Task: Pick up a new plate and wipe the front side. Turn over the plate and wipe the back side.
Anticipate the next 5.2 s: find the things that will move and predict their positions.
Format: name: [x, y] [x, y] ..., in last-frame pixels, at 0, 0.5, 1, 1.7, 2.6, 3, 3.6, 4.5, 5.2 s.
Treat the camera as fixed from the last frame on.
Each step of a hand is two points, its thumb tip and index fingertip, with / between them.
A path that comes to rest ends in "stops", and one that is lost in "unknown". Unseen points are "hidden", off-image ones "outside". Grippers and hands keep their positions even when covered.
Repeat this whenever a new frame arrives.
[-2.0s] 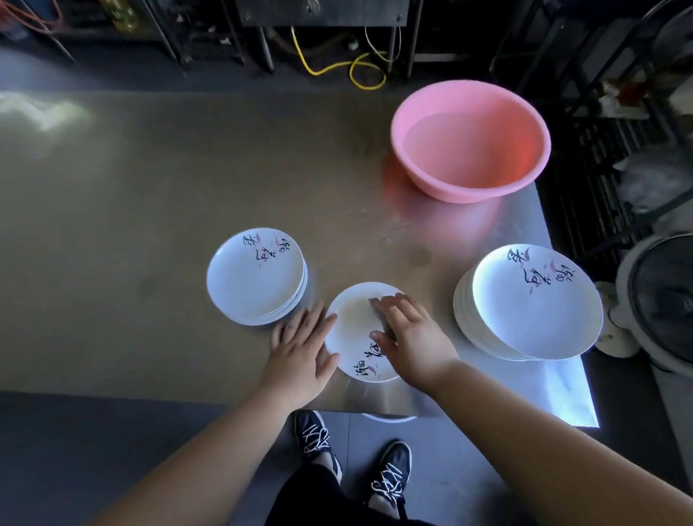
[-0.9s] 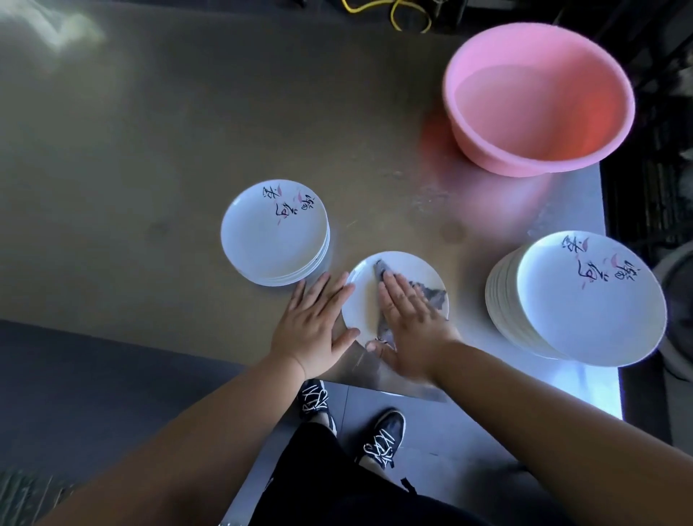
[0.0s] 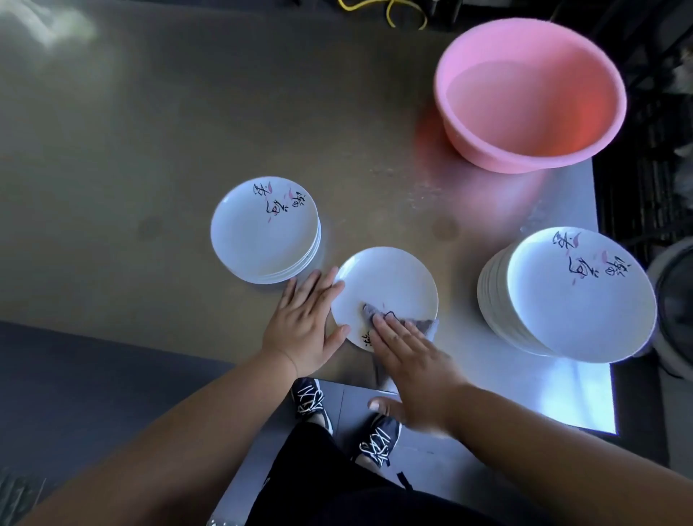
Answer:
gray wiping cloth: [396, 334] [395, 334] [411, 293] [412, 317] [408, 333] [417, 328] [426, 312] [425, 282] [418, 312]
left hand: [344, 324]/[337, 283] [343, 323]/[335, 283] [343, 322]/[334, 284] [353, 345]/[339, 338] [353, 352]/[356, 334] [375, 367]/[371, 350] [362, 355]/[365, 338] [368, 341]/[371, 324] [351, 305]/[333, 275]
right hand: [365, 396]/[374, 330] [380, 367]/[398, 317] [390, 327]/[410, 280] [385, 359]/[410, 308] [383, 375]/[403, 321] [388, 372]/[413, 323] [401, 348]/[419, 307] [396, 318]/[418, 286] [414, 302]/[439, 301]

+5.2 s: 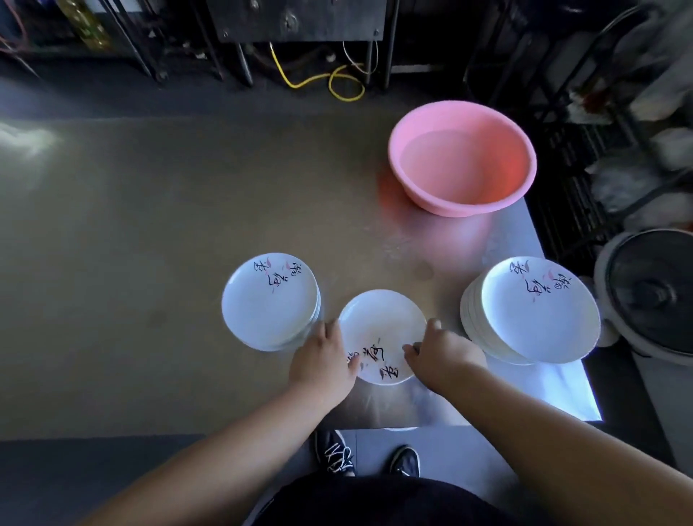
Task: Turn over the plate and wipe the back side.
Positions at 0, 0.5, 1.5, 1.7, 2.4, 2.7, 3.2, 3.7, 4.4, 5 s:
white plate with calligraphy: [382, 337] [384, 334] [520, 167] [569, 139] [595, 120] [588, 111] [613, 98] [615, 45] [619, 42] [599, 78]
gray wiping cloth: [417, 348] [419, 365] [605, 55] [612, 39] [676, 17] [644, 86] outside outside outside outside
left hand: [359, 353]/[338, 330] [362, 330]/[334, 326] [490, 180]/[476, 115] [548, 153]/[528, 81] [579, 131]/[556, 45] [573, 123]/[544, 43] [565, 92]/outside [576, 70]/outside [552, 70]/outside [536, 36]/outside
right hand: [412, 340]/[432, 335] [413, 333]/[431, 346] [628, 85]/[630, 20] [591, 119]/outside [652, 90]/outside [604, 148]/[651, 26] outside outside [692, 96]/outside outside

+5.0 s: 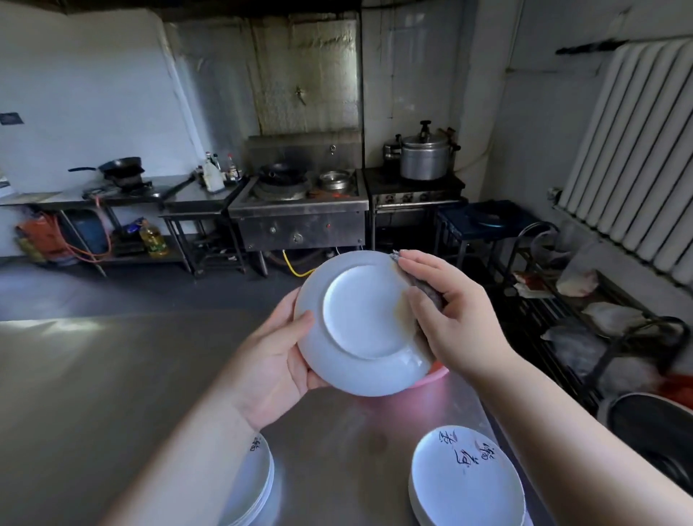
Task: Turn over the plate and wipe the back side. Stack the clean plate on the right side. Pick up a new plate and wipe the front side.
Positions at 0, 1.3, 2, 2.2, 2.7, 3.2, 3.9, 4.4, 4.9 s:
white plate with calligraphy: [366, 323] [371, 304] [446, 375] [461, 417] [474, 455] [463, 482] [461, 484] [470, 481] [470, 481]
white plate with calligraphy: [248, 474] [248, 474] [248, 474] [248, 474] [248, 474] [248, 474] [248, 474] [220, 475] [220, 476]
gray wiping cloth: [422, 286] hidden [529, 380] [563, 467] [565, 492] [526, 471] [398, 468] [316, 465] [271, 469]
left hand: [316, 314]/[330, 281] [356, 320]/[355, 292] [415, 373]/[422, 342] [428, 399]/[439, 372] [439, 406]/[447, 421] [427, 468]/[418, 454] [409, 460]/[389, 428] [210, 477]/[202, 472] [182, 490]/[184, 478]
right hand: [416, 292]/[402, 261] [409, 304]/[428, 277] [504, 361]/[518, 382] [517, 408]/[546, 454] [529, 448]/[534, 454] [525, 479]/[503, 445] [459, 451]/[475, 438] [296, 461]/[312, 431] [265, 476]/[271, 454]

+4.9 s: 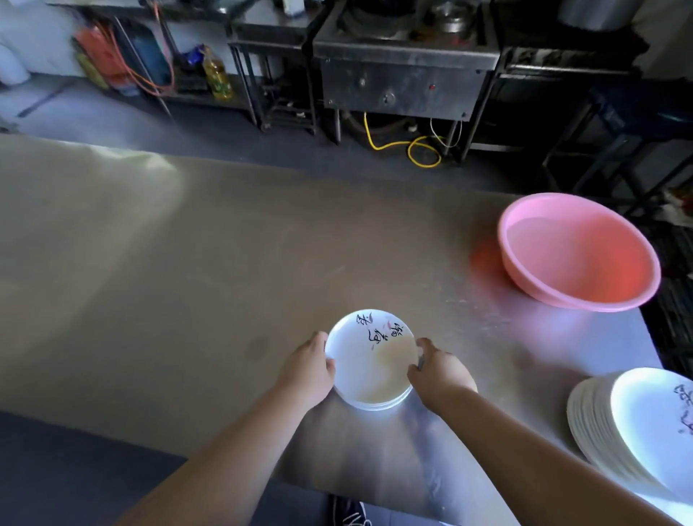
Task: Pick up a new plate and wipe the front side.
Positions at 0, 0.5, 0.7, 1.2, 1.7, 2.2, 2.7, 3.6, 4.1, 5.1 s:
white plate with calligraphy: [371, 357] [416, 373] [449, 411] [467, 428] [468, 428] [469, 427] [470, 425] [469, 428] [467, 428] [461, 413]
gray wiping cloth: [419, 360] [480, 390] [518, 433] [532, 448] [475, 418] [458, 402] [477, 410] [506, 451] [499, 422] [497, 419]
left hand: [328, 358]/[327, 347] [374, 382]/[376, 344] [407, 420]/[410, 379] [437, 449]/[435, 407] [435, 454]/[423, 403] [434, 455]/[422, 405] [434, 455]/[422, 405] [434, 455]/[424, 407] [432, 454]/[423, 407] [439, 459]/[422, 424]
right hand: [416, 366]/[415, 345] [472, 399]/[464, 371] [509, 438]/[501, 408] [524, 456]/[518, 425] [472, 436]/[481, 394] [447, 457]/[447, 395] [456, 462]/[463, 404] [477, 512]/[479, 460] [491, 446]/[493, 396] [479, 437]/[500, 397]

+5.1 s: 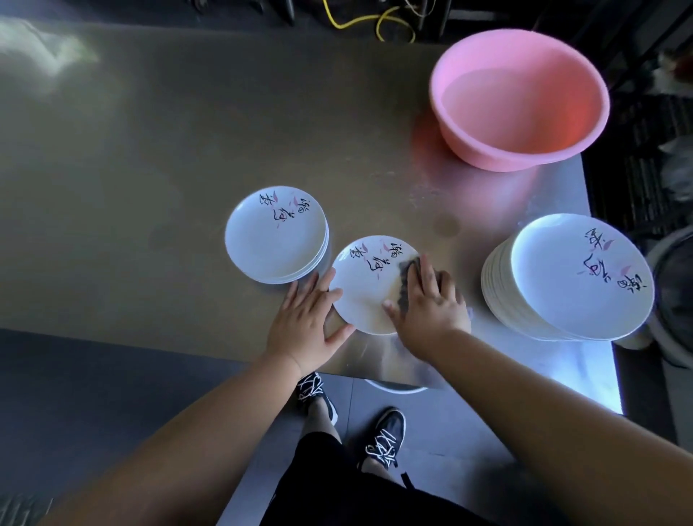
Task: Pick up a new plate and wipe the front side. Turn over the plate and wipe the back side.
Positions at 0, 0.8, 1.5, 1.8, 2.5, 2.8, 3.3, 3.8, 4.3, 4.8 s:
white plate with calligraphy: [379, 285] [380, 299] [389, 293] [386, 288] [387, 283] [388, 283] [432, 191] [540, 156] [647, 159] [661, 139]
gray wiping cloth: [408, 284] [407, 312] [414, 309] [417, 291] [422, 322] [426, 312] [509, 178] [659, 66] outside outside
left hand: [348, 325]/[336, 296] [359, 338]/[359, 319] [365, 331]/[360, 310] [372, 334]/[368, 316] [361, 292]/[332, 272] [365, 280]/[332, 265] [369, 154]/[367, 171] [483, 149]/[485, 97] [632, 149]/[610, 57] [616, 135]/[593, 37]
right hand: [386, 300]/[416, 264] [386, 331]/[415, 287] [393, 330]/[424, 294] [398, 311]/[425, 281] [424, 291]/[447, 288] [422, 285]/[434, 297] [509, 167]/[506, 182] [681, 62]/outside [687, 150]/outside [692, 190]/outside

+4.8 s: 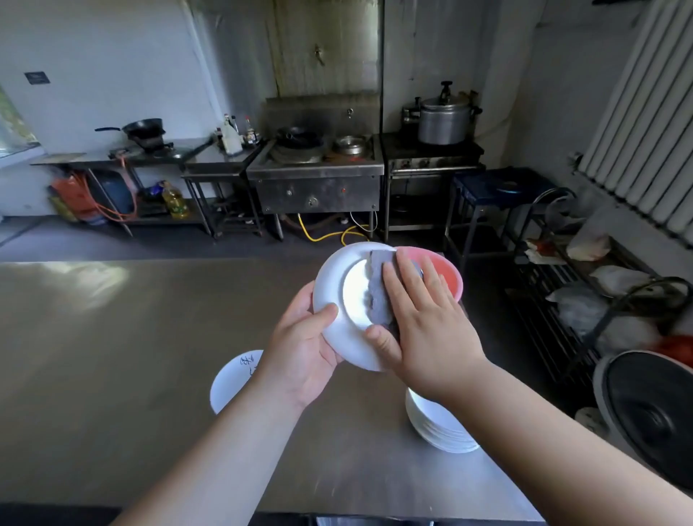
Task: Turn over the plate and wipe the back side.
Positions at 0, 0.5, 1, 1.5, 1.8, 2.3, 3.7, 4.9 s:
white plate with calligraphy: [366, 307] [360, 314] [350, 282] [347, 290] [343, 274] [345, 295] [342, 256] [448, 356]
gray wiping cloth: [382, 286] [382, 268] [393, 285] [392, 283] [388, 266] [384, 256] [383, 254] [521, 388]
left hand: [339, 308]/[341, 280] [313, 310]/[323, 279] [319, 302]/[317, 268] [308, 290]/[321, 266] [313, 283]/[318, 254] [311, 288]/[321, 260] [327, 265]/[326, 241] [397, 302]/[412, 332]
right hand: [367, 322]/[390, 271] [393, 262]/[377, 234] [381, 301]/[406, 257] [385, 306]/[401, 261] [392, 273]/[409, 239] [388, 263]/[380, 240] [372, 261]/[394, 250] [501, 334]/[497, 364]

